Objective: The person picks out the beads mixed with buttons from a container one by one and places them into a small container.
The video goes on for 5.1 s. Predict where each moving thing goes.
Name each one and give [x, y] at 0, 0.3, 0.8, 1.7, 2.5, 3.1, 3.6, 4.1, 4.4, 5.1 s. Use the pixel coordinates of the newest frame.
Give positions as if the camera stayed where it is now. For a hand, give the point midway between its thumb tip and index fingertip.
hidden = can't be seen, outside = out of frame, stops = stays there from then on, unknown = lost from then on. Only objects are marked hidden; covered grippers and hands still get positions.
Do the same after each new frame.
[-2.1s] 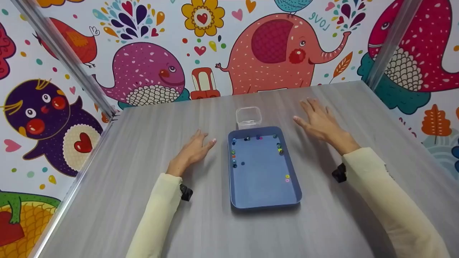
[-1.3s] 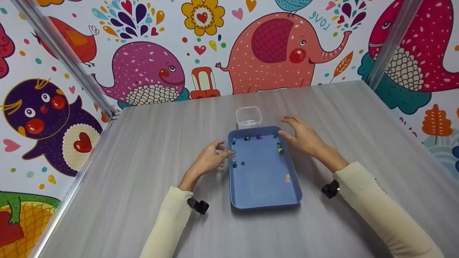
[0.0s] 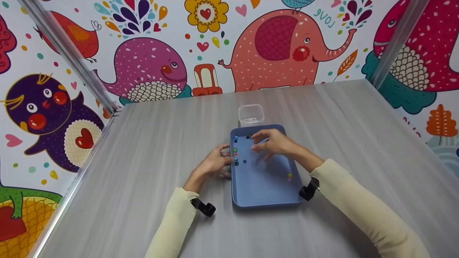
light blue bead: [236, 159] [236, 159] [236, 159] hidden [236, 159] [236, 159] [236, 155] [241, 146] [243, 138] [251, 122]
right hand: [251, 147] [246, 149] [241, 154] [235, 163] [235, 163] [235, 162] [237, 159] [241, 149] [243, 142] [251, 125]

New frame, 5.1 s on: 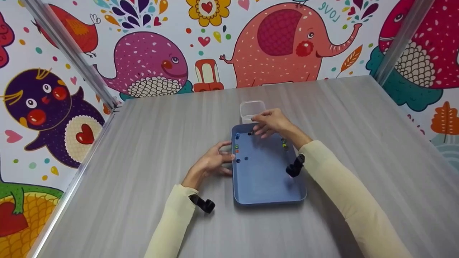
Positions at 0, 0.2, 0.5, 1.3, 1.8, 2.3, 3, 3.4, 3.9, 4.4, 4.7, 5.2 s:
right hand: [252, 122] [253, 118] [255, 116] [259, 116] [259, 117] [258, 117] [256, 118] [250, 121] [244, 130] [240, 139] [238, 143] [238, 146]

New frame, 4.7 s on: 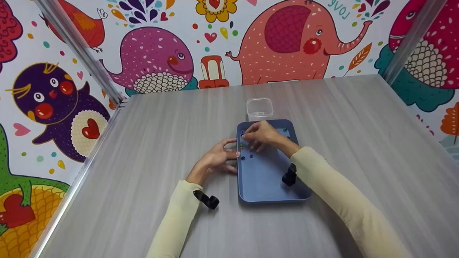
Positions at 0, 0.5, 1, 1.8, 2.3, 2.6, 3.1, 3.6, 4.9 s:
green bead: [242, 144] [242, 144] [242, 144] [242, 145] [242, 144] [243, 140] [245, 133] [252, 124] [262, 110]
right hand: [243, 140] [243, 144] [241, 146] [241, 147] [241, 146] [243, 142] [246, 137] [252, 128] [263, 113]

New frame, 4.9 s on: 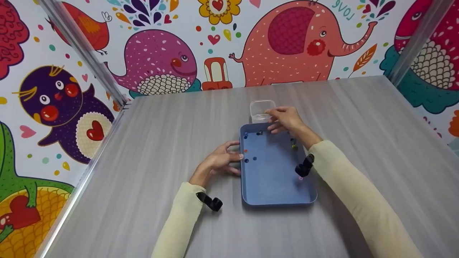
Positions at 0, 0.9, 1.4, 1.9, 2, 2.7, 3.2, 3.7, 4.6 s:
right hand: [267, 115] [268, 117] [266, 117] [262, 120] [262, 121] [255, 129] [251, 133] [248, 137] [247, 138]

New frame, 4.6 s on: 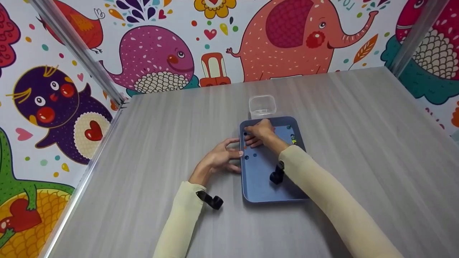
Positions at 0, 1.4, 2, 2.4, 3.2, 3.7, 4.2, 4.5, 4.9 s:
blue bead: [246, 130] [246, 129] [248, 127] [253, 125] [260, 117] [263, 112] [267, 109] stops
right hand: [247, 134] [247, 135] [250, 131] [253, 128] [262, 120] [265, 116] [268, 111] stops

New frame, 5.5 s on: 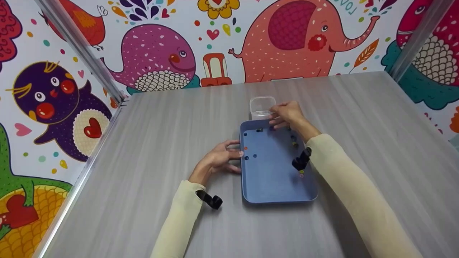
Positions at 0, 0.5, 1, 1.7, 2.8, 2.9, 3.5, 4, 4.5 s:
right hand: [270, 113] [269, 115] [270, 121] [265, 131] stops

